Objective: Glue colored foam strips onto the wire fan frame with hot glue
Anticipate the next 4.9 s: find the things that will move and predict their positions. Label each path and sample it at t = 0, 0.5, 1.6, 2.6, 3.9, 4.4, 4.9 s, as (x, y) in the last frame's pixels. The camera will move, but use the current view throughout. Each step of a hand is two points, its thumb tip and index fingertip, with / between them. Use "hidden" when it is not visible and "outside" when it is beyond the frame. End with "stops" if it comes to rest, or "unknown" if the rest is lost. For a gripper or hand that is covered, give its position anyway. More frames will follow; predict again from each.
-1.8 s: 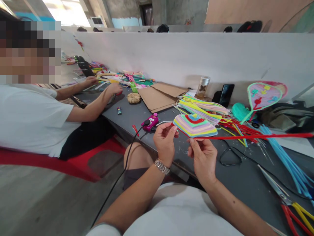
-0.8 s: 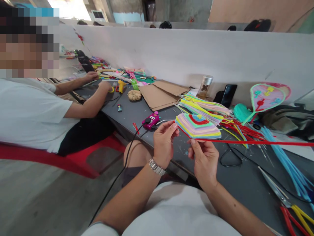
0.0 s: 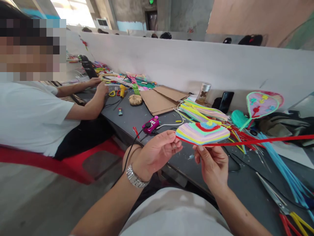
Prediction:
striped wire fan frame: (202, 132) (205, 130) (203, 129) (192, 126) (186, 133) (187, 136) (187, 136)
long red pipe cleaner: (245, 143) (252, 150) (249, 148) (222, 135) (202, 142) (204, 145) (202, 146)
left hand: (179, 135)/(177, 139) (181, 129)/(178, 126) (181, 127)/(178, 124) (193, 138)/(188, 138) (187, 145)/(180, 143) (187, 147)/(180, 145) (185, 148)/(180, 145)
right hand: (199, 147)/(198, 148) (198, 144)/(199, 147) (198, 142)/(198, 146) (195, 141)/(194, 145) (206, 142)/(205, 144) (209, 148)/(207, 148) (208, 148)/(207, 147)

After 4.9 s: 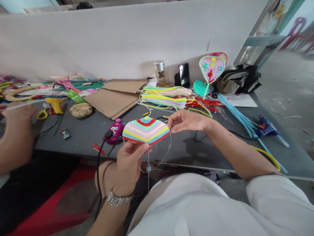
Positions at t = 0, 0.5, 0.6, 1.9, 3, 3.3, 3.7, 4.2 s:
striped wire fan frame: (147, 131) (148, 131) (149, 131) (133, 124) (146, 150) (155, 153) (158, 150) (157, 150)
long red pipe cleaner: (167, 133) (169, 135) (170, 135) (155, 124) (156, 147) (157, 152) (158, 156) (157, 151)
left hand: (150, 144)/(145, 142) (151, 144)/(145, 143) (151, 143)/(146, 142) (141, 137)/(138, 135) (132, 135)/(137, 137) (149, 144)/(151, 137) (152, 144)/(151, 141) (149, 146)/(150, 140)
right hand: (172, 133)/(171, 132) (173, 136)/(172, 133) (173, 136)/(172, 133) (156, 120)/(160, 120) (166, 165)/(163, 165) (173, 162)/(170, 162) (179, 153)/(175, 155) (167, 146)/(167, 146)

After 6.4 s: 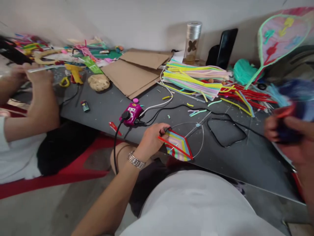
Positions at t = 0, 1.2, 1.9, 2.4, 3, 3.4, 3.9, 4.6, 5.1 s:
long red pipe cleaner: (176, 148) (175, 154) (176, 153) (176, 153) (192, 150) (176, 154) stops
blue hot glue gun: (293, 115) (195, 131) (192, 131) (192, 131) (193, 132) (194, 141) (188, 142) (185, 146) (185, 147)
left hand: (166, 136)/(170, 130) (170, 131)/(170, 132) (168, 127)/(170, 131) (172, 130)/(172, 127) (172, 130)/(169, 131) (169, 132)/(167, 131) stops
right hand: (261, 119)/(264, 119) (187, 136)/(184, 138) (185, 137)/(183, 139) (186, 136)/(183, 138) (186, 138)/(182, 139) (190, 146)/(190, 150) (188, 145)/(189, 147) (188, 147)/(187, 147) (189, 149)/(187, 147)

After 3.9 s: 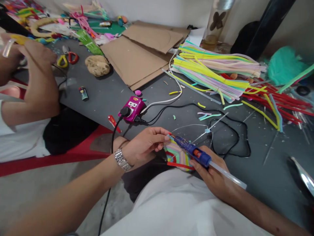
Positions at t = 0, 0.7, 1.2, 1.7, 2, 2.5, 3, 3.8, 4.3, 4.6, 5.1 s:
striped wire fan frame: (178, 156) (176, 155) (176, 155) (176, 155) (176, 155) (176, 155) (175, 153) (175, 153) (175, 145) stops
long red pipe cleaner: (180, 166) (179, 169) (179, 169) (178, 168) (178, 168) (177, 167) (176, 165) (174, 166) (171, 151) (170, 149) (175, 148)
blue hot glue gun: (194, 152) (189, 155) (189, 155) (189, 156) (188, 155) (188, 156) (187, 156) (188, 156) (233, 144) (214, 153) (206, 156)
left hand: (172, 139)/(170, 137) (173, 140)/(170, 138) (173, 139)/(170, 138) (174, 140)/(170, 138) (174, 139)/(171, 137) (174, 139)/(169, 137) (174, 140)/(168, 136) (173, 139)/(168, 137) (168, 132)/(168, 131) (174, 145)/(178, 143) (173, 144)/(177, 141)
right hand: (193, 159)/(194, 160) (193, 160)/(191, 158) (194, 162)/(192, 159) (194, 162)/(192, 159) (194, 159)/(193, 160) (194, 160)/(194, 160) (191, 158)/(192, 158) (194, 159)/(193, 158) (221, 153)/(218, 152) (213, 161)/(215, 164) (207, 161)/(210, 163)

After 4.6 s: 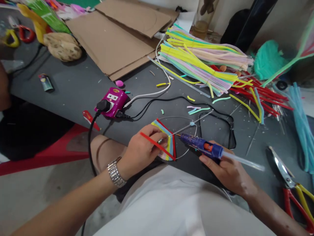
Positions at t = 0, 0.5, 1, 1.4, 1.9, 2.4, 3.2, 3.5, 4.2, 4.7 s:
blue hot glue gun: (203, 147) (195, 151) (191, 157) (189, 159) (189, 160) (189, 161) (189, 160) (188, 160) (193, 161) (215, 155)
left hand: (163, 141)/(167, 139) (161, 140)/(165, 137) (160, 140)/(165, 137) (162, 140)/(169, 134) (161, 139)/(171, 133) (161, 139)/(171, 134) (160, 139)/(171, 135) (160, 139)/(171, 133) (162, 140)/(170, 134) (165, 146)/(170, 140)
right hand: (202, 155)/(204, 158) (196, 156)/(199, 157) (196, 157)/(194, 158) (195, 158)/(194, 158) (197, 158)/(195, 158) (196, 159)/(194, 158) (197, 158)/(196, 160) (197, 158)/(196, 161) (198, 162)/(194, 156) (208, 162)/(208, 158)

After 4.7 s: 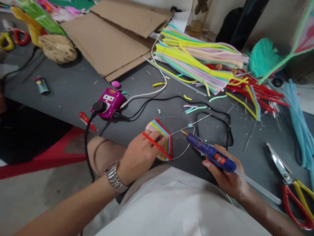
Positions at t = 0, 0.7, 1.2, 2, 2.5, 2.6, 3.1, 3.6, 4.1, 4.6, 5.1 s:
long red pipe cleaner: (157, 146) (157, 145) (158, 145) (154, 169) (154, 169) (154, 171) (154, 174) (153, 179) (151, 184) stops
blue hot glue gun: (212, 153) (267, 149) (219, 155) (199, 156) stops
left hand: (162, 146)/(168, 140) (161, 145)/(168, 140) (168, 158)/(166, 155) (166, 159)/(168, 161) (165, 160)/(169, 159) (164, 160)/(168, 161) (164, 160)/(171, 159) (164, 161)/(167, 164) (161, 162)/(166, 166) stops
right hand: (205, 160)/(205, 157) (246, 164)/(236, 156) (211, 169)/(208, 169) (198, 167)/(204, 176) (198, 167)/(202, 174) (198, 166)/(203, 173) (198, 167)/(201, 172) (198, 169)/(203, 175) (197, 170)/(198, 172) (197, 169)/(203, 175) (198, 168)/(200, 172)

